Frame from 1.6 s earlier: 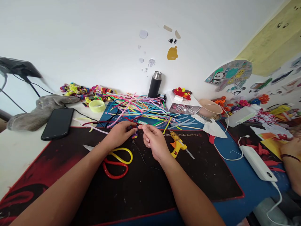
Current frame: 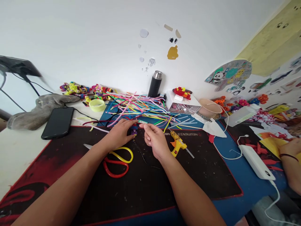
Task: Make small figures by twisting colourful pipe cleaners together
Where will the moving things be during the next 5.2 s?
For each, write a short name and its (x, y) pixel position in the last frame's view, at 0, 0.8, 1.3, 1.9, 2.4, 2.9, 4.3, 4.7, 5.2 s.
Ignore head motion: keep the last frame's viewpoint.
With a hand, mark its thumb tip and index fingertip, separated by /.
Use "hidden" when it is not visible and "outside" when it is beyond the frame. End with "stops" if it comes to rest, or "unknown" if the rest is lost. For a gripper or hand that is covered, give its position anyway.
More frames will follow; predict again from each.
red pipe cleaner: hidden hidden (133, 121) (133, 121) (131, 121) (129, 114) (129, 114) (129, 115) (128, 118)
left hand: (135, 135)/(139, 121) (136, 132)/(137, 118) (124, 114)/(120, 118) (105, 103)/(110, 113) (105, 103)/(110, 113) (108, 104)/(113, 112) unknown
right hand: (143, 123)/(139, 127) (143, 124)/(140, 126) (150, 119)/(147, 122) (148, 122)/(147, 124) (141, 124)/(141, 122) (141, 118)/(142, 120) (140, 123)/(141, 127) stops

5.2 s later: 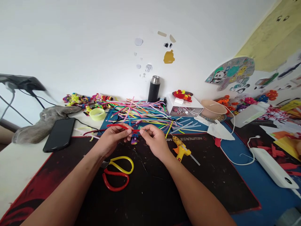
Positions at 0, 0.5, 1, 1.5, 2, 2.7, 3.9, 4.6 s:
red pipe cleaner: (125, 127) (135, 127) (142, 138) (141, 147) (142, 148) (138, 146) (139, 148) (141, 149)
left hand: (134, 130)/(132, 132) (126, 126)/(127, 127) (141, 143)/(142, 141) (134, 132)/(136, 130) (132, 133)/(134, 133) (135, 131)/(133, 134) (134, 134)/(131, 138) (133, 138)/(130, 141)
right hand: (139, 130)/(141, 134) (144, 126)/(146, 129) (144, 125)/(145, 130) (135, 135)/(138, 139) (135, 136)/(137, 140) (134, 135)/(137, 139) (134, 139)/(135, 144) (134, 140)/(135, 144)

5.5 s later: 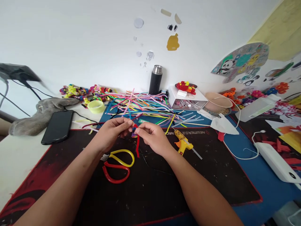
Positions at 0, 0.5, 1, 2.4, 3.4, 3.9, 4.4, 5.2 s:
left hand: (135, 122)/(131, 129) (136, 128)/(134, 132) (136, 129)/(132, 131) (133, 128)/(131, 131) (134, 131)/(130, 133) (133, 133)/(130, 135) (135, 131)/(131, 132) (135, 126)/(135, 123)

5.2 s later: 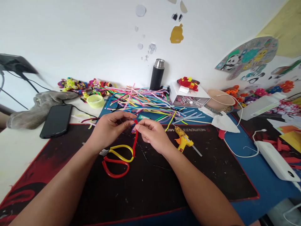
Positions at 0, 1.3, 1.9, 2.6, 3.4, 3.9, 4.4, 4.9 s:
left hand: (135, 122)/(136, 118) (133, 122)/(135, 125) (134, 125)/(134, 125) (134, 124)/(135, 125) (135, 125)/(135, 127) (132, 121)/(131, 123) (134, 125)/(132, 128) (139, 121)/(133, 126)

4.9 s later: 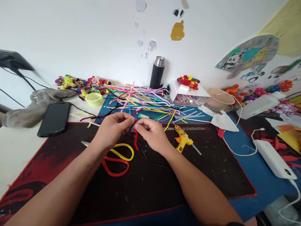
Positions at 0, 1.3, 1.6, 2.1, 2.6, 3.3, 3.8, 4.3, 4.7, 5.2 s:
red pipe cleaner: (136, 136) (140, 137) (140, 137) (137, 134) (137, 134) (136, 134) (148, 121) (167, 111) stops
left hand: (138, 120)/(132, 124) (134, 126)/(130, 129) (135, 125)/(130, 127) (133, 118)/(128, 121) (133, 117)/(128, 122) (134, 117)/(129, 123) (120, 108)/(117, 113) (131, 113)/(129, 116) (153, 127)/(151, 128) (152, 129)/(152, 127)
right hand: (133, 125)/(136, 130) (133, 127)/(134, 132) (132, 127)/(134, 132) (132, 126)/(133, 132) (133, 126)/(133, 132) (132, 127)/(134, 132) (146, 112)/(147, 119) (172, 100)/(169, 106) (172, 100)/(168, 106) (169, 101)/(166, 106)

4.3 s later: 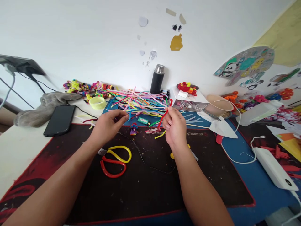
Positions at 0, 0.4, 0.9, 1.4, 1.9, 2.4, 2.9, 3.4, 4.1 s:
red pipe cleaner: (164, 116) (163, 115) (162, 115) (154, 119) (141, 125) (140, 128) (139, 129) (135, 130) (134, 131)
pink lighter: (152, 131) (152, 131) (153, 132) (132, 113) (127, 117) (127, 117) (125, 118) (131, 126) (132, 126)
left hand: (130, 117)/(129, 119) (151, 130)/(149, 132) (150, 133)/(150, 130) (136, 114)/(130, 114) (128, 115)/(129, 116) (132, 116)/(130, 118) (131, 113)/(130, 127) (133, 118)/(127, 131) (133, 120)/(130, 131)
right hand: (169, 106)/(166, 111) (168, 106)/(165, 111) (166, 106)/(163, 111) (156, 110)/(154, 115) (141, 119)/(141, 125) (139, 120)/(139, 126) (137, 122)/(138, 127) (134, 124)/(135, 130) (133, 124)/(133, 130)

